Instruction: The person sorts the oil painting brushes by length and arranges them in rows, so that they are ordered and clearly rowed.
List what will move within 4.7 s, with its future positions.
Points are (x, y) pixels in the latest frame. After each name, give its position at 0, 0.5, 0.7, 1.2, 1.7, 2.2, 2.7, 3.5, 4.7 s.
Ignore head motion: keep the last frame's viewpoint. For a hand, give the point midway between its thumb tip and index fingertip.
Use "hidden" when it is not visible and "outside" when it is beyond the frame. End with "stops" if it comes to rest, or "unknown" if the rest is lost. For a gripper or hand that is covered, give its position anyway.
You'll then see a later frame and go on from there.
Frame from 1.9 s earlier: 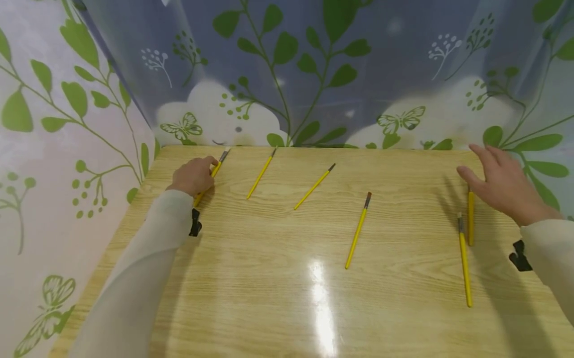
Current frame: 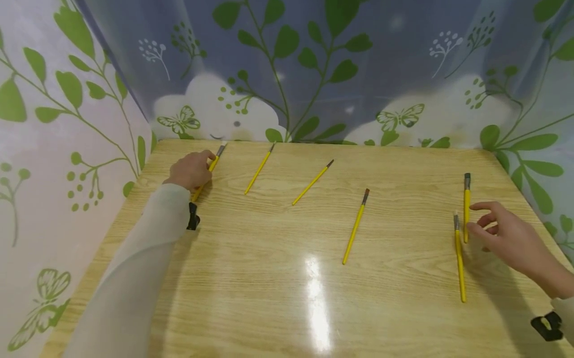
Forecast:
yellow paintbrush with narrow white bristles: (459, 256) (459, 256) (455, 255) (454, 254) (451, 246) (444, 229) (438, 220) (430, 201) (421, 189)
right hand: (457, 214) (441, 233) (437, 235) (436, 239) (430, 230) (422, 214) (418, 206) (415, 189) (407, 178)

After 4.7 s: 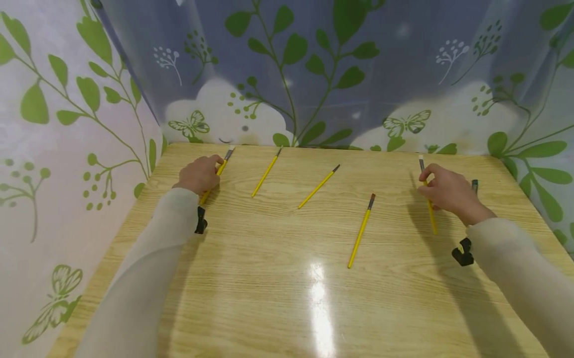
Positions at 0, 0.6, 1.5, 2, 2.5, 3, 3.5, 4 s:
yellow paintbrush with narrow white bristles: (428, 195) (412, 191) (408, 197) stops
right hand: (413, 184) (397, 182) (395, 188) (394, 187) (395, 182) (388, 181) (374, 191) (362, 207)

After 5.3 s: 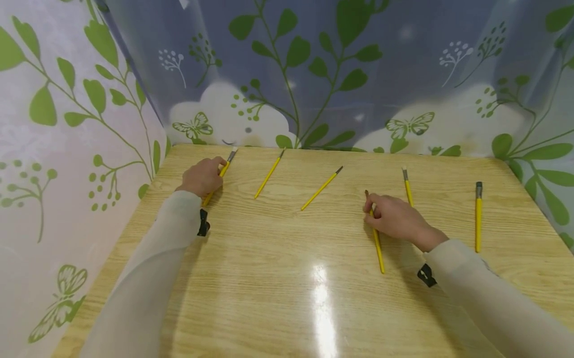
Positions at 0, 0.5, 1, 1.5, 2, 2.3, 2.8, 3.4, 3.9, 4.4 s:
yellow paintbrush with red-brown bristles: (375, 232) (383, 230) (390, 220) (397, 212) (406, 209) (409, 210) (412, 209) (420, 206) (425, 204) (427, 203)
right hand: (362, 213) (364, 213) (372, 203) (380, 197) (390, 194) (392, 194) (395, 193) (404, 189) (410, 188) (411, 187)

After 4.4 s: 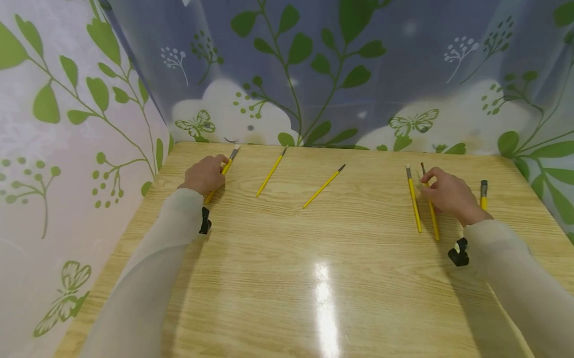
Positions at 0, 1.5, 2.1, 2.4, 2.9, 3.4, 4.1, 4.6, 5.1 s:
right hand: (415, 185) (415, 188) (416, 188) (414, 189) (414, 189) (413, 187) (417, 183) (447, 185) (469, 195)

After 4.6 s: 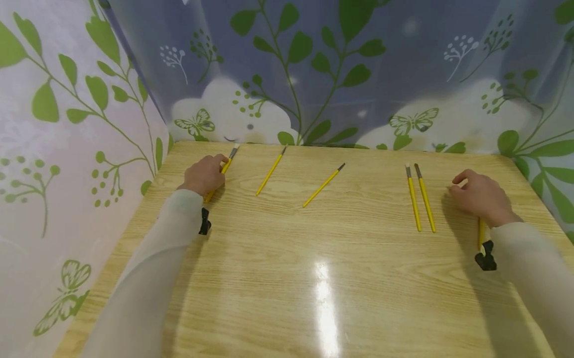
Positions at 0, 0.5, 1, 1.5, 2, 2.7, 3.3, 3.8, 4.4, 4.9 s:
yellow paintbrush with wide dark bristles: (483, 216) (483, 215) (480, 213) (481, 214) (481, 209) (465, 201) (454, 200) (448, 197) (434, 193) (421, 194)
right hand: (447, 184) (469, 194) (467, 199) (464, 201) (464, 195) (450, 189) (438, 187) (431, 185) (417, 181) (405, 182)

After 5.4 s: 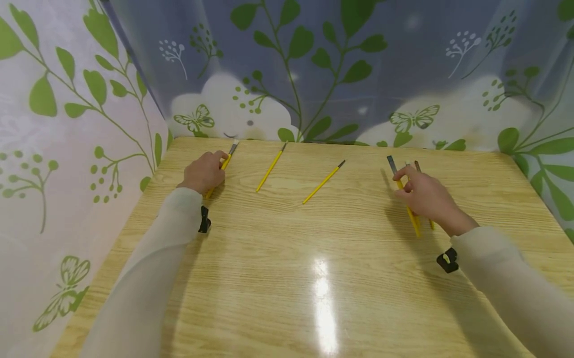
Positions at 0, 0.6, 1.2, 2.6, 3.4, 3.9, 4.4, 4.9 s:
yellow paintbrush with wide dark bristles: (404, 196) (385, 205) (376, 213) stops
left hand: (228, 164) (228, 165) (228, 165) (230, 164) (252, 164) (275, 167) (287, 170) (294, 172)
right hand: (388, 186) (371, 195) (363, 201) stops

